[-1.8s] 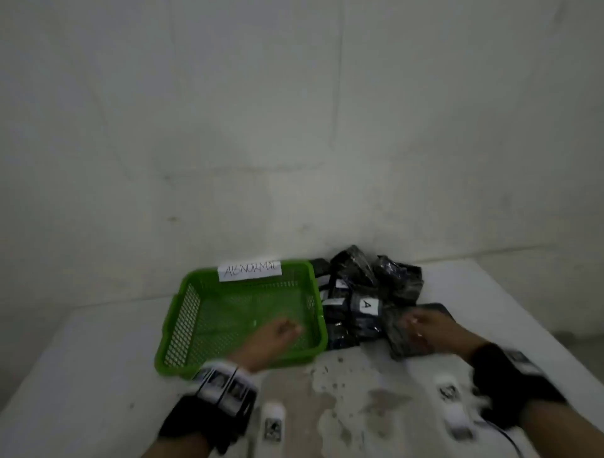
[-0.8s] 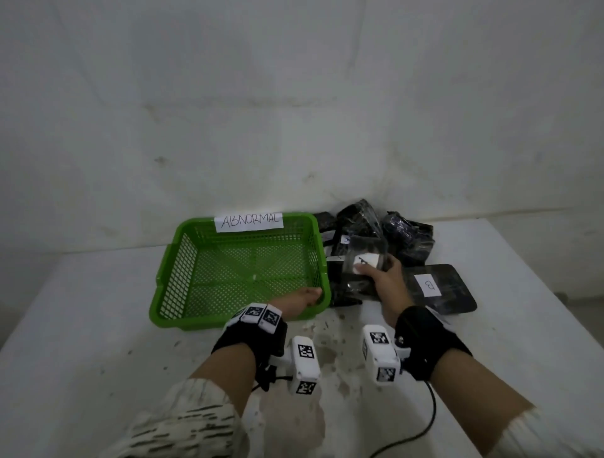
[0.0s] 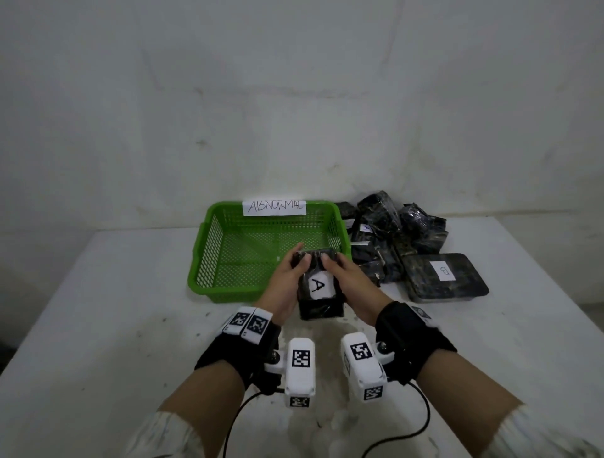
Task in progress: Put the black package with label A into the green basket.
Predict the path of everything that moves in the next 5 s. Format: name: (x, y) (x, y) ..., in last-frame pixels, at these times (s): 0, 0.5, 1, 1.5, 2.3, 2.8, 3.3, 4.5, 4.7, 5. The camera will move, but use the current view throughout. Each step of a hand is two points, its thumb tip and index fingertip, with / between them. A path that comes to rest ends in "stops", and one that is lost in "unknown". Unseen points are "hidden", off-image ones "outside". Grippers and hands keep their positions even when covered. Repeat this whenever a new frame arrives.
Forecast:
black wrapped package with label A: (320, 284) (329, 275) (338, 269) (331, 268) (333, 288) (337, 289) (337, 283) (340, 278) (340, 281) (346, 291)
left hand: (309, 258)/(307, 244) (319, 256)/(319, 243) (329, 277)/(325, 252) (321, 273)/(309, 244) (333, 269)/(336, 264) (328, 263)/(333, 265) (330, 272)/(331, 262) (325, 263)/(325, 252) (324, 256)/(329, 248) (335, 262)/(337, 253)
right hand: (321, 254)/(314, 254) (331, 258)/(324, 249) (333, 271)/(333, 258) (328, 280)/(335, 245) (341, 259)/(331, 263) (336, 268)/(333, 261) (334, 276)/(333, 261) (348, 264)/(343, 244) (346, 262)/(344, 255) (346, 256)/(354, 261)

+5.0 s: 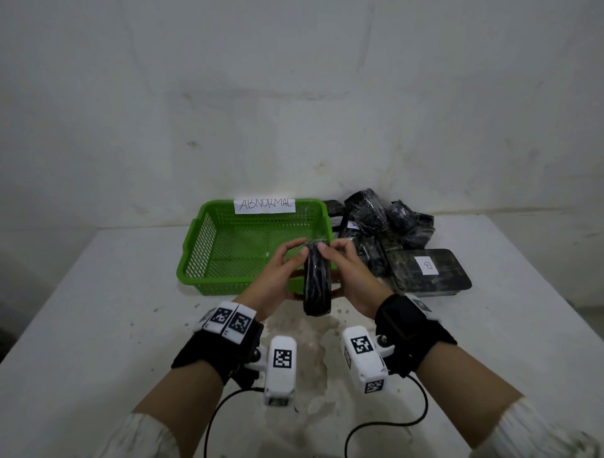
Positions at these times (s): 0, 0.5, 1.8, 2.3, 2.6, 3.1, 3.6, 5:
black wrapped package with label A: (317, 278) (313, 274) (311, 269) (316, 278) (318, 277) (315, 265) stops
left hand: (307, 250)/(311, 243) (310, 248)/(312, 243) (293, 255)/(304, 247) (315, 257)/(311, 243) (317, 265)/(312, 243) (316, 258)/(322, 241) (315, 267)/(316, 239) (313, 270)/(310, 252)
right hand: (318, 245)/(327, 250) (313, 259)/(329, 235) (317, 271)/(322, 243) (320, 241)/(310, 232) (317, 244)/(312, 235) (319, 246)/(317, 235) (316, 253)/(312, 237) (309, 255)/(313, 251)

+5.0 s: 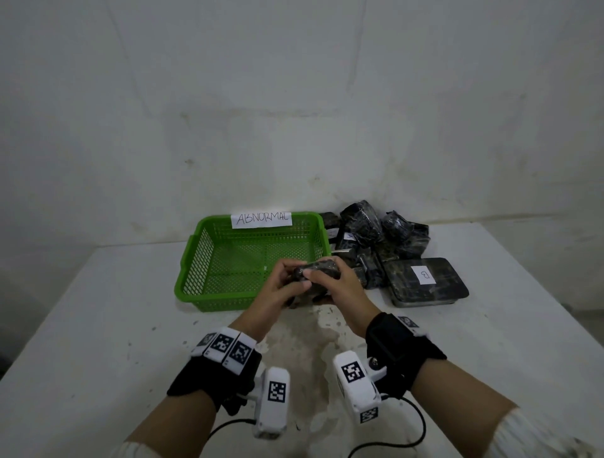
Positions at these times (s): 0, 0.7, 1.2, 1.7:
black wrapped package with label A: (312, 280) (306, 286) (294, 283) (309, 277)
left hand: (310, 284)/(307, 266) (306, 281)/(303, 266) (275, 272)/(285, 278) (303, 269)/(313, 272)
right hand: (306, 270)/(310, 265) (318, 264)/(308, 268) (305, 274)/(297, 255) (312, 259)/(306, 258)

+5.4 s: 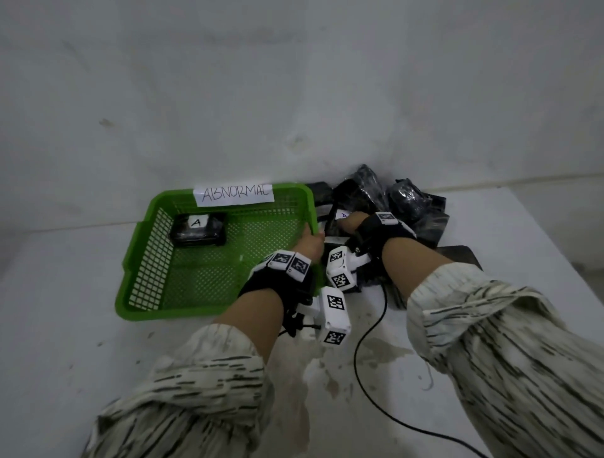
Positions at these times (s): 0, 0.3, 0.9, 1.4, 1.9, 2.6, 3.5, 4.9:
longer black wrapped package with label A: hidden (340, 216) (326, 212) (283, 273) (282, 275) (269, 269) (268, 259) (270, 286)
left hand: (322, 232)/(308, 226) (324, 232)/(310, 225) (302, 199)/(301, 202) (277, 239)/(278, 219) (272, 251)/(267, 219) (262, 264)/(246, 227) (262, 272)/(253, 235) (263, 257)/(270, 245)

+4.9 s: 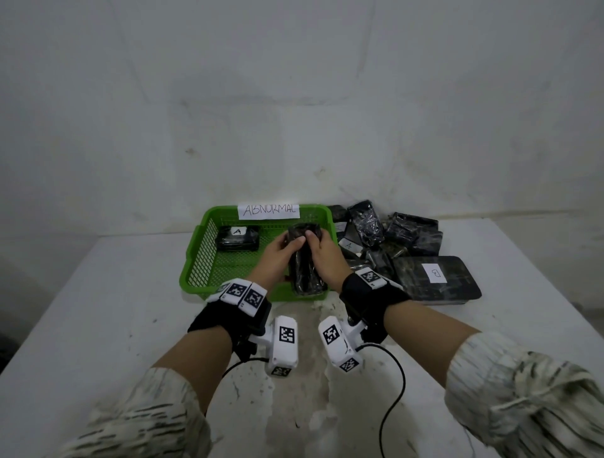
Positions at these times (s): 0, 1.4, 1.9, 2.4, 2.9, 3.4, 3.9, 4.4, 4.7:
longer black wrapped package with label A: (306, 259) (297, 249) (302, 265) (305, 263) (304, 258) (301, 249) (300, 257) (307, 252) (313, 254)
left hand: (303, 236)/(306, 232) (291, 253)/(287, 238) (294, 230)/(306, 240) (304, 239)/(306, 237) (302, 239)/(297, 230) (297, 249)/(300, 240) (297, 250)/(285, 230) (290, 248)/(298, 238) (294, 245)/(301, 242)
right hand: (307, 228)/(307, 231) (309, 231)/(328, 227) (306, 233)/(312, 224) (304, 238)/(296, 239) (296, 248)/(289, 253) (298, 259)/(292, 255) (292, 265)/(288, 260) (314, 231)/(310, 242) (324, 231)/(316, 222)

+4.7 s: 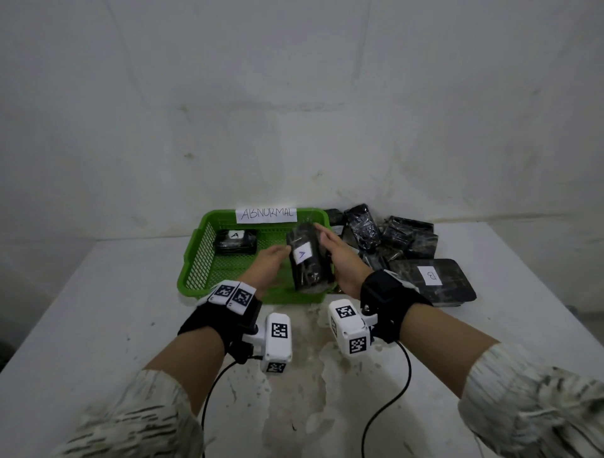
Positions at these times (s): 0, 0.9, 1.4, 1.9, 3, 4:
longer black wrapped package with label A: (310, 257) (302, 273) (304, 268) (303, 259) stops
left hand: (291, 248)/(297, 245) (294, 242)/(299, 244) (298, 248)/(300, 239) (300, 252)/(301, 237) (296, 260)/(290, 238) (298, 251)/(293, 236)
right hand: (320, 234)/(312, 226) (298, 244)/(292, 243) (304, 239)/(294, 250) (304, 242)/(298, 244) (294, 269)/(314, 236) (299, 268)/(301, 239)

